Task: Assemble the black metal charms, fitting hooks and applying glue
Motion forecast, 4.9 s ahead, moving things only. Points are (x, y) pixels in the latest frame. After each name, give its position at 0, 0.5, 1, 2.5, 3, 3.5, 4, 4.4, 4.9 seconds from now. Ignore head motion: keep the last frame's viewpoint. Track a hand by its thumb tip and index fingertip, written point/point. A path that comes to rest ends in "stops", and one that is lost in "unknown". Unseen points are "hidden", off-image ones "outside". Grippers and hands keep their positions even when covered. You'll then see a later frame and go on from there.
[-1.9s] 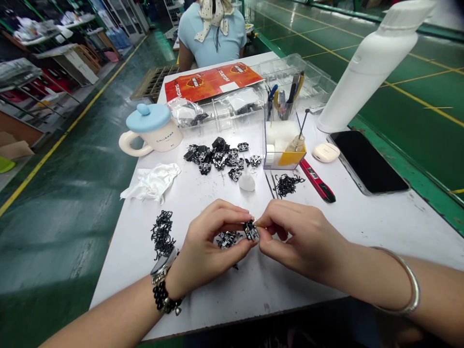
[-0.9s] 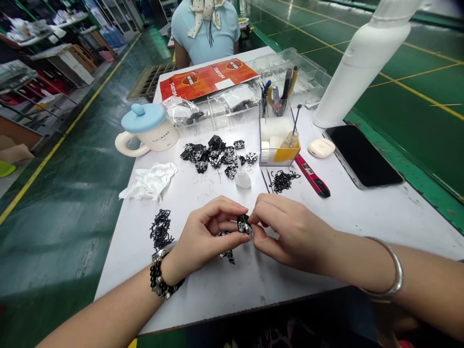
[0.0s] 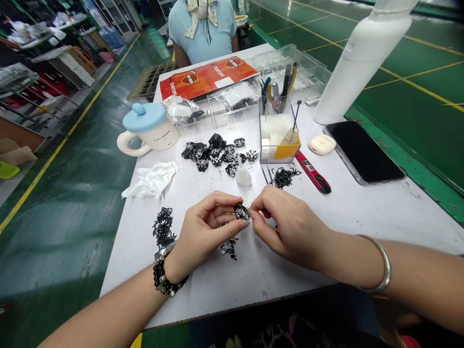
black and silver metal charm: (241, 212) (243, 214) (241, 215) (241, 216) (242, 218) (244, 219) (249, 223) stops
small black hook: (248, 210) (248, 211) (245, 209) (248, 209) (249, 212) (251, 217) (254, 220) (254, 220) (251, 220)
left hand: (248, 224)/(244, 204) (247, 228)/(245, 205) (246, 229)/(241, 207) (247, 231)/(242, 209) (248, 232)/(243, 209) (251, 234)/(245, 210) (253, 236)/(252, 215) (253, 239)/(253, 214) (251, 240)/(250, 214)
right hand: (255, 213)/(256, 220) (255, 213)/(257, 221) (249, 210)/(250, 215) (253, 211)/(258, 216) (256, 217)/(260, 222) (260, 220)/(263, 226) (263, 221)/(265, 231) (260, 225)/(268, 228) (254, 224)/(255, 226)

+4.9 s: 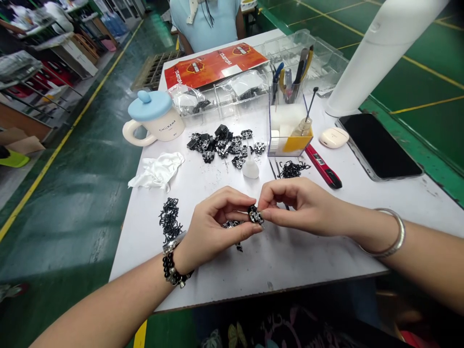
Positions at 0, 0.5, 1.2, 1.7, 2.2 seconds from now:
right hand: (263, 216)/(263, 218) (264, 216)/(265, 218) (273, 217)/(273, 228) (264, 218)/(270, 222) (263, 217)/(265, 220)

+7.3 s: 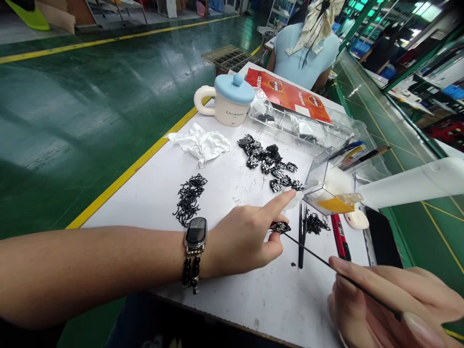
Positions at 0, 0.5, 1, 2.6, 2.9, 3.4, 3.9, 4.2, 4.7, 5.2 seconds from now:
black and silver metal charm: (280, 227) (280, 227) (278, 224) (288, 239) (307, 246) (311, 278) (317, 329) outside (310, 243) (309, 246)
thin black glue applicator stick: (341, 274) hidden hidden (368, 189) stops
small black hook: hidden hidden hidden hidden hidden hidden (200, 182) (276, 208) (322, 238) (316, 242)
left hand: (273, 234)/(295, 191) (274, 235)/(295, 192) (275, 232)/(282, 187) (297, 240)/(292, 213) (315, 252)/(307, 228) unknown

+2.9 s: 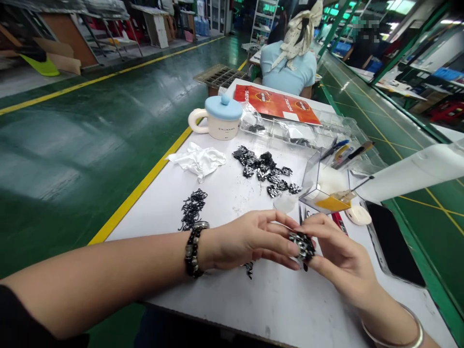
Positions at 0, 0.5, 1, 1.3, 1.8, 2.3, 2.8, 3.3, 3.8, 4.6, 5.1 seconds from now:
black and silver metal charm: (302, 247) (305, 277) (311, 323) outside (303, 244) (302, 247) (307, 257) (308, 260) stops
small black hook: hidden hidden (201, 197) (266, 215) (313, 239) (309, 242) (314, 256) (316, 260) (318, 262) stops
right hand: (307, 257)/(297, 233) (232, 219)/(227, 216) (206, 197)/(207, 201) (271, 219)/(266, 221) (326, 242)/(325, 244) (319, 245)/(320, 247) (326, 254)/(322, 258) (323, 260)/(325, 263) (326, 263)/(326, 261) (323, 274)/(321, 270) (327, 277)/(325, 272)

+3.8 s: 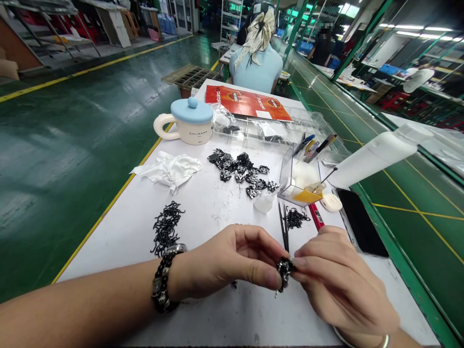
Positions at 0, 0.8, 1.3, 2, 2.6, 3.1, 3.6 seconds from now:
small black hook: (291, 266) (290, 267) (291, 268) (292, 272) (293, 276) (290, 266) (290, 264)
right hand: (300, 264)/(298, 265) (299, 276)/(296, 272) (302, 279)/(299, 275) (301, 276)/(302, 276) (300, 269)/(298, 273) (300, 265)/(295, 271) (301, 267)/(299, 263)

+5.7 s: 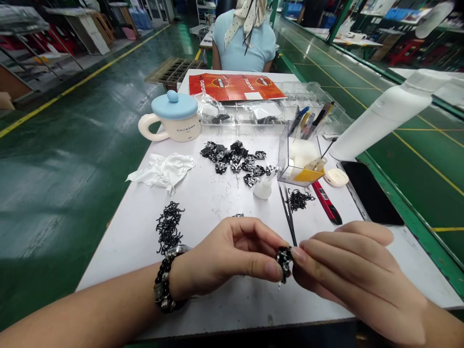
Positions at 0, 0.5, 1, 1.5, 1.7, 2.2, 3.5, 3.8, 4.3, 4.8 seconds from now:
black and silver metal charm: (284, 262) (283, 267) (283, 263) (265, 223) (266, 224) (265, 224) (269, 227) (273, 233) (272, 230) (271, 228)
small black hook: hidden hidden hidden (314, 197) (310, 196) (313, 200) (332, 216) (291, 237) (284, 234) (282, 232)
left hand: (281, 282)/(280, 251) (282, 284)/(279, 257) (281, 266)/(283, 250) (259, 219)/(270, 210) (262, 219)/(271, 211) (262, 220)/(272, 212) (268, 229)/(272, 214) (275, 239)/(274, 219) (275, 231)/(273, 217) (274, 229)/(271, 215)
right hand: (305, 269)/(290, 257) (292, 257)/(273, 248) (288, 252)/(266, 246) (323, 199)/(322, 202) (314, 199)/(314, 201) (315, 200)/(316, 206) (334, 215)/(337, 215) (295, 235)/(298, 239) (287, 231)/(290, 236) (286, 233)/(285, 234)

